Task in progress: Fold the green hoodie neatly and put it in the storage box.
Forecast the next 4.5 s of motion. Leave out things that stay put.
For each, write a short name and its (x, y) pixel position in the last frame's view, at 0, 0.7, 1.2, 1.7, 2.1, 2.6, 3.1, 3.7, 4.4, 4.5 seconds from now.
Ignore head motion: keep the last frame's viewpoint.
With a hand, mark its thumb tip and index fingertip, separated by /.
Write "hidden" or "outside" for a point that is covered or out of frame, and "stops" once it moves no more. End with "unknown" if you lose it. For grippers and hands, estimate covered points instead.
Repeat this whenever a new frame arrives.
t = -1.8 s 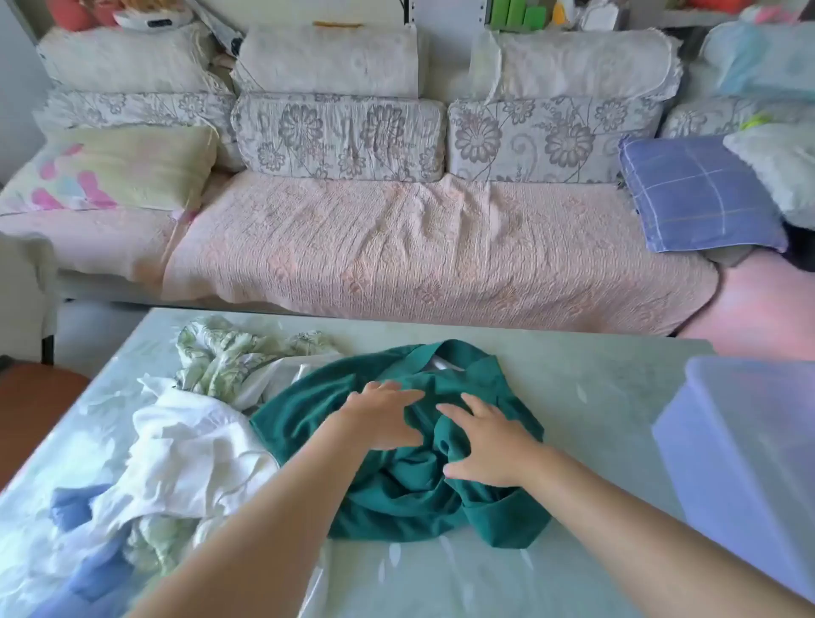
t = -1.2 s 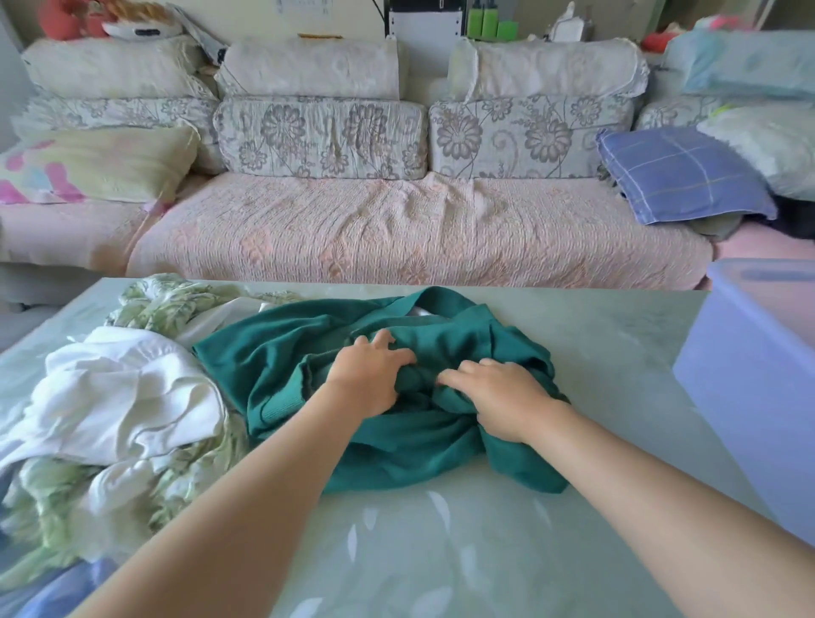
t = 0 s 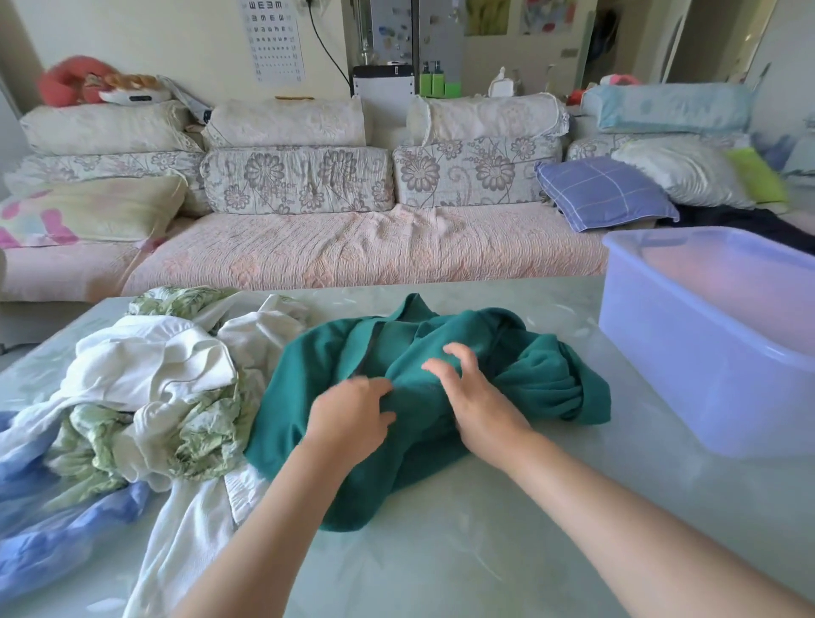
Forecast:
green hoodie: (414, 395) (399, 389) (407, 404) (414, 399) (439, 441) (451, 438) (452, 411) (377, 394) (391, 419) (387, 417)
left hand: (394, 407)/(391, 383) (337, 445)/(369, 380) (326, 401)/(363, 381) (340, 416)/(371, 401) (397, 461)/(428, 464) (467, 334)/(501, 332) (398, 309)/(423, 290) (354, 317)/(361, 299) (342, 375)/(358, 351) (324, 381)/(342, 362)
right hand: (477, 410)/(431, 359) (427, 454)/(388, 407) (455, 494)/(436, 429) (502, 443)/(476, 455) (594, 463)/(562, 471) (542, 385)/(535, 346) (517, 376)/(488, 357) (402, 383)/(385, 341) (433, 430)/(402, 379) (413, 498)/(373, 422)

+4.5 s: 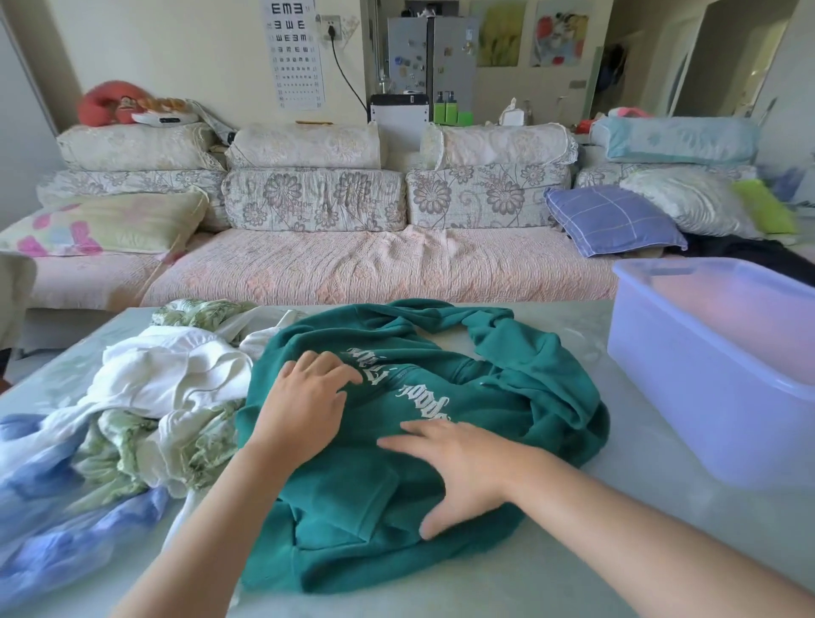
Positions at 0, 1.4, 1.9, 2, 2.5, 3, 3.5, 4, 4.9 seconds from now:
green hoodie: (401, 433) (462, 412) (477, 402) (475, 397) (470, 393) (470, 395) (461, 418) (466, 424) (446, 431)
left hand: (341, 396)/(359, 378) (430, 524)/(436, 415) (446, 469)/(448, 408) (444, 448)/(445, 399) (434, 445)/(433, 386) (388, 388)/(414, 386) (392, 430)/(413, 421) (356, 380)/(384, 349) (396, 496)/(408, 443)
right hand: (425, 515)/(387, 438) (579, 434)/(543, 440) (466, 523)/(444, 416) (467, 507)/(439, 405) (535, 386)/(504, 339) (474, 425)/(464, 390) (459, 413)/(493, 425) (459, 418)/(443, 416) (447, 462)/(424, 450)

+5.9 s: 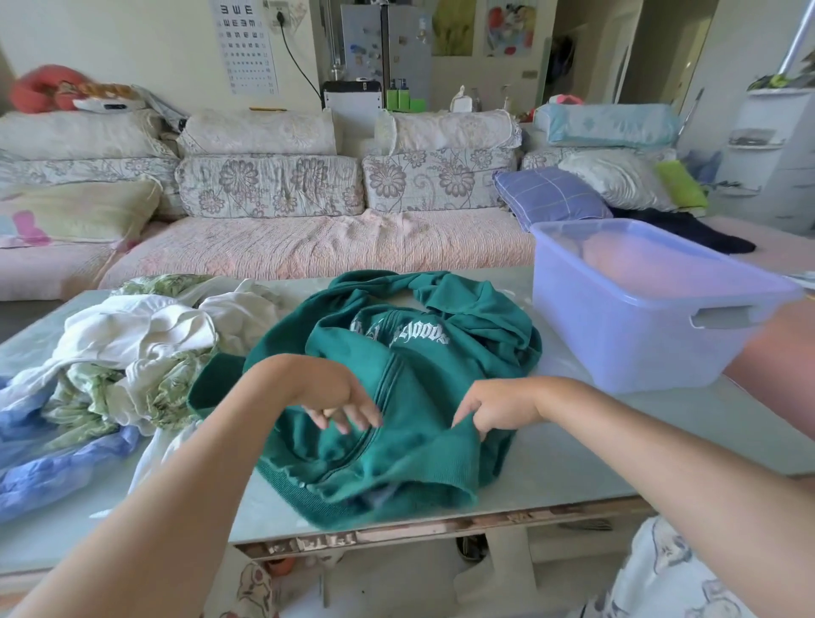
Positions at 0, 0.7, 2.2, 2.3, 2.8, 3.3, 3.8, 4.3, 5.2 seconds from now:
green hoodie: (388, 395) (393, 386) (396, 374) (396, 370) (372, 351) (385, 355) (391, 342) (387, 351) (382, 341)
left hand: (335, 409)/(375, 431) (417, 306)/(431, 294) (356, 293)/(380, 288) (353, 302)/(369, 299) (266, 282)/(250, 284) (380, 305)/(394, 305) (425, 282)/(428, 248) (365, 271)/(375, 253) (367, 228)/(375, 223)
right hand: (477, 435)/(446, 445) (478, 326)/(446, 303) (432, 320)/(425, 310) (431, 309)/(428, 310) (399, 271)/(387, 264) (467, 288)/(441, 270) (430, 265)/(431, 255) (456, 307)/(445, 289) (436, 246)/(439, 248)

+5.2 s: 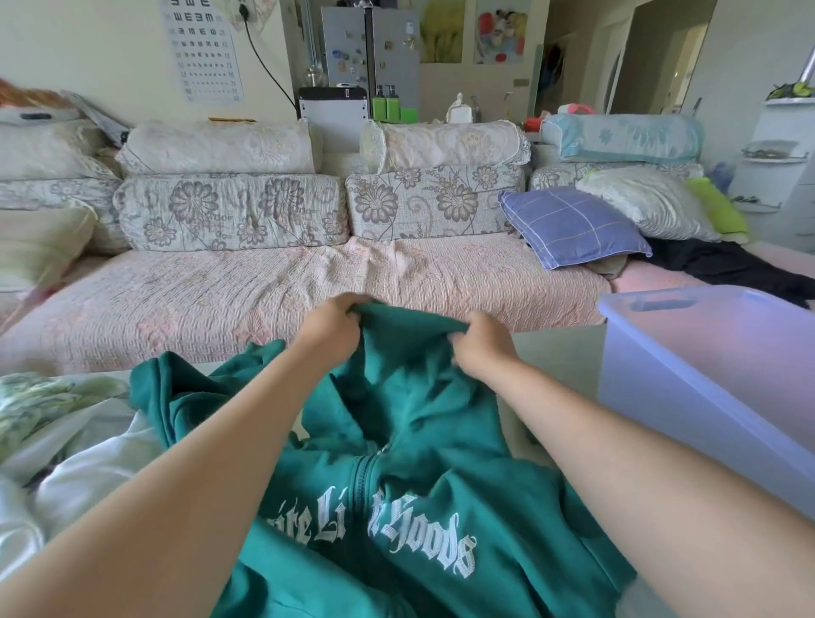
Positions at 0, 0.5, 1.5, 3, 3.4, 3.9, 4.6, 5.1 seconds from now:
green hoodie: (376, 503) (398, 504) (416, 485) (405, 523) (401, 533) (387, 565) (375, 570) (363, 566)
left hand: (350, 311)/(362, 298) (315, 435)/(346, 403) (169, 411)/(174, 411) outside outside outside outside outside
right hand: (456, 333)/(461, 333) (460, 440)/(442, 397) (260, 449)/(224, 389) outside outside outside outside outside

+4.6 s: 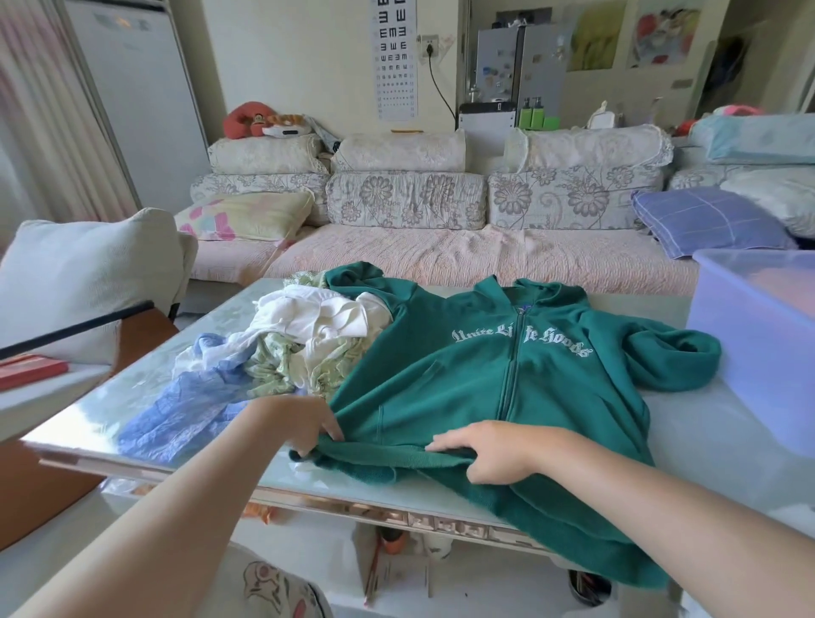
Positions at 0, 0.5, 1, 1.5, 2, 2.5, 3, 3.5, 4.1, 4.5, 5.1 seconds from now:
green hoodie: (503, 395) (497, 387) (500, 387) (525, 400) (510, 409) (510, 409) (514, 383) (511, 385) (516, 367) (515, 378) (511, 376)
left hand: (309, 445)/(344, 437) (476, 511)/(494, 458) (495, 497)/(516, 462) (481, 454)/(515, 471) (525, 419)/(521, 432) (555, 367)/(552, 333) (534, 305)/(535, 303) (524, 305)/(511, 301) (523, 290)/(530, 274) (518, 326)/(522, 325) (515, 272)/(512, 269)
right hand: (484, 469)/(425, 449) (571, 525)/(516, 442) (676, 476)/(607, 475) (656, 527)/(607, 480) (619, 430)/(589, 412) (613, 390)/(597, 352) (571, 306)/(568, 306) (541, 296)/(551, 295) (564, 297)/(552, 296) (571, 341)/(562, 321) (571, 281)/(571, 282)

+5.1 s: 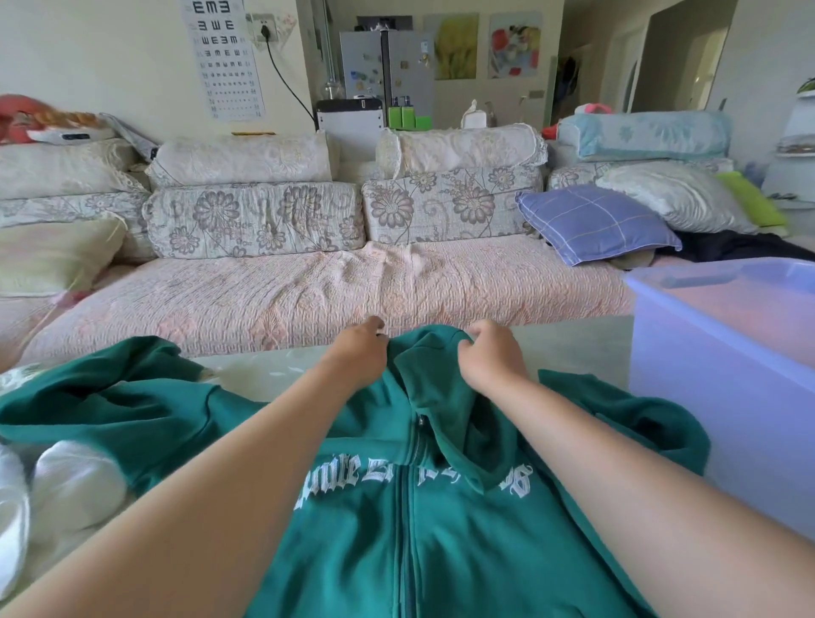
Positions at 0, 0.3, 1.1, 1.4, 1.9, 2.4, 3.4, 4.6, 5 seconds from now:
green hoodie: (405, 491) (406, 494) (393, 512) (400, 545) (402, 549) (401, 560) (411, 541) (397, 534) (397, 534)
left hand: (383, 332)/(380, 324) (379, 366)/(392, 349) (313, 452)/(327, 455) (305, 472)/(332, 424) (301, 420)/(329, 414) (260, 521)/(312, 461) (295, 420)/(311, 386) (358, 446)/(349, 408) (413, 502)/(397, 434)
right hand: (468, 338)/(469, 336) (450, 376)/(455, 350) (448, 418)/(427, 415) (478, 539)/(450, 523) (436, 504)/(411, 459) (482, 567)/(408, 505) (467, 414)/(442, 405) (405, 436)/(421, 393) (495, 452)/(471, 427)

